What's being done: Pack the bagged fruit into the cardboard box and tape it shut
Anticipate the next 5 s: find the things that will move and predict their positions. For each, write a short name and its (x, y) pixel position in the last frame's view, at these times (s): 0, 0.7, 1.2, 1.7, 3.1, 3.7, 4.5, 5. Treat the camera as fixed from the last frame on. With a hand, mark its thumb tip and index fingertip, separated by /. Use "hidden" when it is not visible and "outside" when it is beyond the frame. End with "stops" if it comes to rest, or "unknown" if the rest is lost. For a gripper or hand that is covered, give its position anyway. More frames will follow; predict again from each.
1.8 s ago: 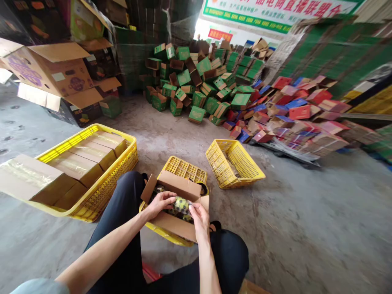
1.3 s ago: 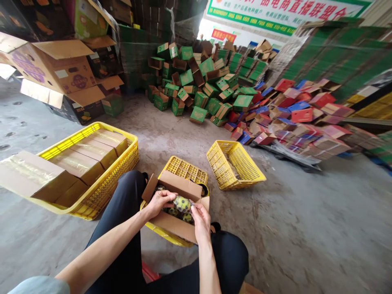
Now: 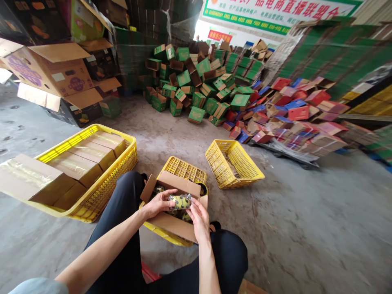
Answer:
yellow fruit in black-dotted bag: (187, 217) (187, 217) (186, 217) (189, 213) (180, 204) (180, 204) (196, 201) (183, 212)
left hand: (175, 204)/(178, 190) (174, 197)/(174, 190) (176, 205)/(180, 194) (175, 202)/(178, 193) (174, 195)/(180, 195) (177, 202)/(180, 199) (173, 192)/(175, 191) (175, 201)/(177, 196)
right hand: (191, 204)/(192, 198) (195, 216)/(190, 211) (196, 217)/(189, 215) (193, 209)/(194, 213) (190, 205)/(187, 199) (191, 203)/(186, 205) (196, 203)/(201, 200) (185, 211)/(181, 212)

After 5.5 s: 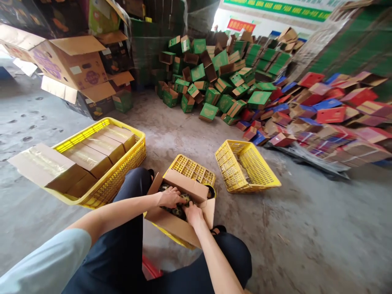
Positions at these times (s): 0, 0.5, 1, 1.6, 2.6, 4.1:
left hand: (177, 209)/(184, 205) (182, 199)/(187, 195) (176, 213)/(182, 211) (183, 208)/(184, 202) (176, 200)/(178, 195) (171, 204)/(174, 202)
right hand: (187, 210)/(182, 208) (198, 204)/(192, 203) (203, 206)/(199, 207) (193, 203)/(192, 200) (197, 205)/(199, 200) (197, 201)/(196, 198)

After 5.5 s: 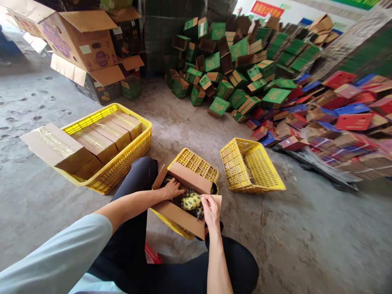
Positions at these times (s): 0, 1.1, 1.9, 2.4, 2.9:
yellow fruit in black-dotted bag: (192, 201) (199, 198) stops
left hand: (172, 202)/(183, 192) (184, 198)/(186, 184) (186, 179)/(186, 175) (187, 178)/(184, 190) unknown
right hand: (203, 196)/(200, 196) (209, 196)/(209, 195) stops

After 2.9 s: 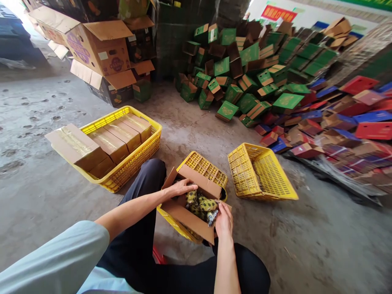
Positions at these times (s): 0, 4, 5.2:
yellow fruit in black-dotted bag: hidden (194, 204) (185, 196)

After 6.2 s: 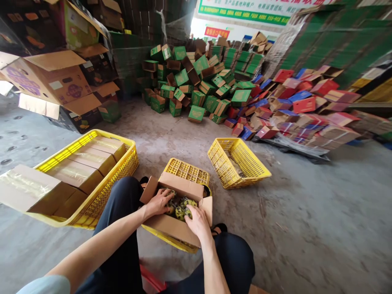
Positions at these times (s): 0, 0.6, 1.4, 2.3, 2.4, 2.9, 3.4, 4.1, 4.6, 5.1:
yellow fruit in black-dotted bag: (190, 207) (183, 205) (188, 197) (178, 204) (178, 204) (179, 201) (180, 204) (186, 201) (200, 193) (177, 192)
yellow fruit in black-dotted bag: (176, 203) (170, 203) hidden hidden hidden hidden (174, 207) (177, 203) (174, 188) (165, 176)
left hand: (167, 209)/(174, 195) (165, 212)/(172, 191) (168, 214)/(172, 205) (170, 198)/(181, 193) (175, 200)/(183, 196) (181, 206)/(179, 191) (181, 209)/(178, 197) (182, 210)/(181, 209) (177, 194)/(179, 192) (168, 178)/(177, 180)
right hand: (188, 214)/(186, 205) (186, 206)/(186, 196) (189, 201)/(194, 201) (178, 215)/(181, 196) (180, 212)/(181, 196) (186, 202)/(182, 197) (192, 208)/(188, 197) (186, 206)/(187, 201) (197, 194)/(196, 190) unknown

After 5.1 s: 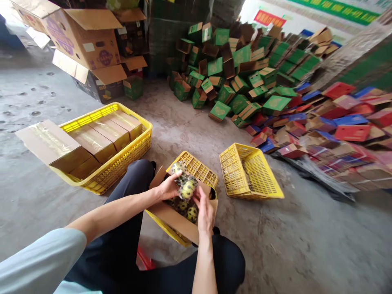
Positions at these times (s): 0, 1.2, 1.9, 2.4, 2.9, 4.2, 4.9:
yellow fruit in black-dotted bag: (187, 189) (180, 179) (180, 180) (181, 181) (180, 176) (178, 171) (175, 169)
yellow fruit in black-dotted bag: (178, 170) (172, 163) (172, 164) (174, 165) (171, 160) (168, 157) (165, 156)
left hand: (182, 173)/(189, 177) (175, 165)/(183, 169) (176, 166)/(185, 172) (177, 167)/(186, 174) (174, 162)/(183, 168) (170, 157)/(180, 162) (168, 156)/(177, 160)

